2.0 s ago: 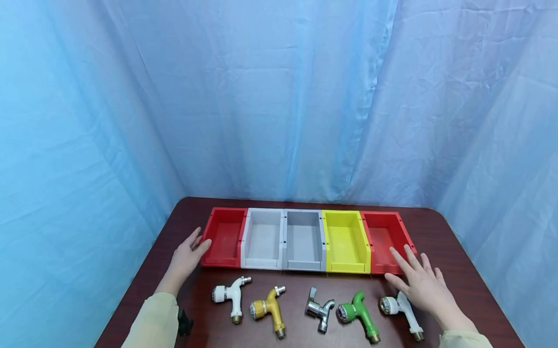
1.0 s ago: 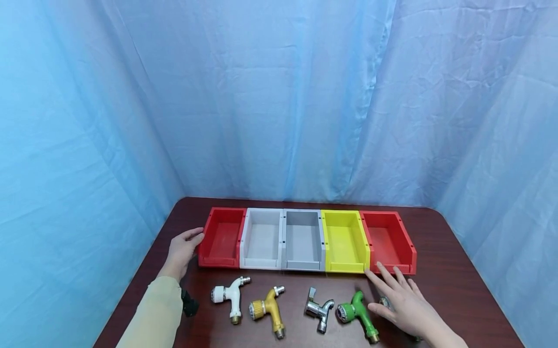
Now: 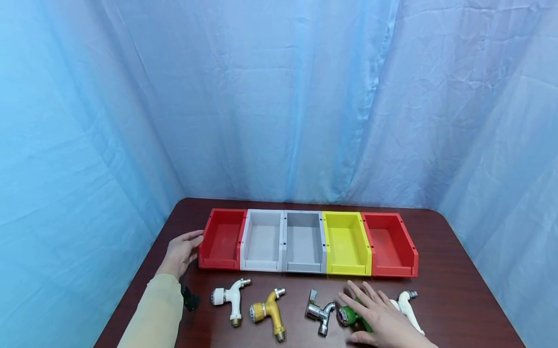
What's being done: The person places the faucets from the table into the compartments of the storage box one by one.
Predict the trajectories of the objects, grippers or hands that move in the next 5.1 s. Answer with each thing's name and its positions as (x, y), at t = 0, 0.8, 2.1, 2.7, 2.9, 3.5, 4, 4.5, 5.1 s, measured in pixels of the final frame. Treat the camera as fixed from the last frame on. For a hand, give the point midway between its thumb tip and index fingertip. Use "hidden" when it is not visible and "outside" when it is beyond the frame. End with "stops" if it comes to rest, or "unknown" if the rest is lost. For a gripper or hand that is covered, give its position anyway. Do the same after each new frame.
green faucet: (354, 314) hidden (354, 305) (358, 292) (360, 289) (366, 276) (372, 264) (376, 255) (376, 244)

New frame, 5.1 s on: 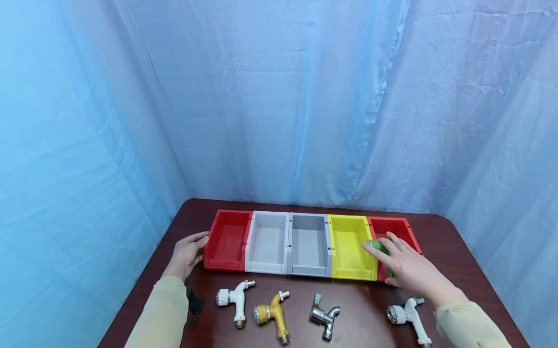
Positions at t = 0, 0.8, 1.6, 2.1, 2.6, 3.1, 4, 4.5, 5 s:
green faucet: (383, 248) (381, 244) (388, 240) (392, 239) (393, 242) (392, 241) (393, 248) stops
right hand: (374, 264) (374, 259) (380, 253) (384, 253) (384, 255) (384, 255) (382, 254) (383, 256) (385, 260)

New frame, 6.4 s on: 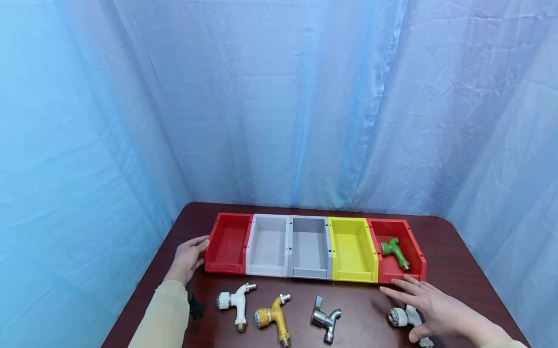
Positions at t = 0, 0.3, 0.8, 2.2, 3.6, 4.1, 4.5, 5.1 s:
white faucet: (411, 315) (411, 315) (411, 315) (409, 313) (407, 308) (405, 304) (402, 295) (400, 286)
right hand: (395, 312) (395, 320) (395, 326) (398, 321) (396, 318) (393, 317) (392, 311) (388, 303)

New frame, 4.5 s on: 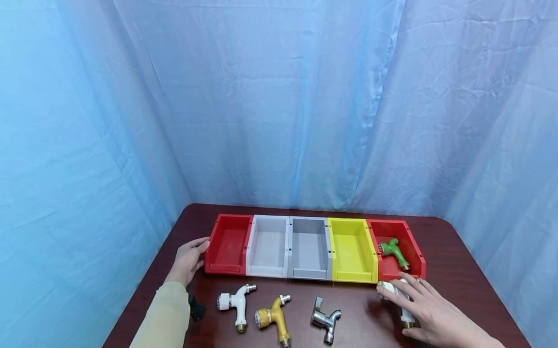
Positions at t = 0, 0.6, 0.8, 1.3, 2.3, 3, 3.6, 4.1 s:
white faucet: (402, 295) (399, 286) (399, 282) (395, 276) (388, 266) (379, 259) (371, 252) (363, 249)
right hand: (392, 311) (388, 303) (387, 299) (384, 294) (379, 282) (369, 275) (362, 268) (355, 264)

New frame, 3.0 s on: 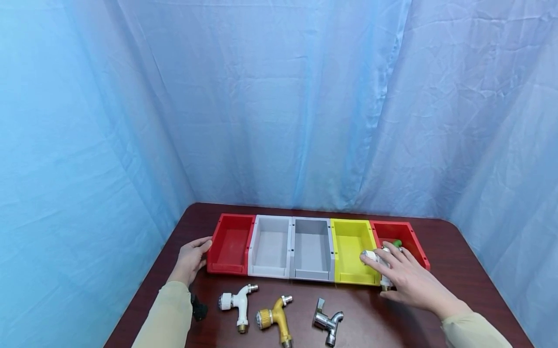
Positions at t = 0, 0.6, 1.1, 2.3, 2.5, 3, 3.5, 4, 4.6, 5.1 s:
white faucet: (382, 261) (374, 254) (366, 251) (358, 250) (358, 248) (356, 246) (355, 246) (355, 248) stops
right hand: (372, 277) (365, 270) (358, 266) (350, 265) stops

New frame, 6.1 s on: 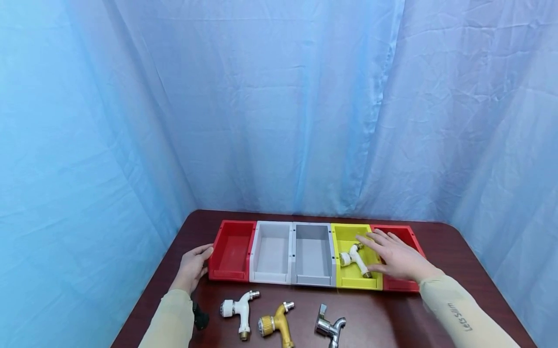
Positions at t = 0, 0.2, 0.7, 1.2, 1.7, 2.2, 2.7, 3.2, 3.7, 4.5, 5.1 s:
right hand: (364, 254) (369, 251) (378, 245) (398, 244) (413, 242) (423, 248) (423, 256) stops

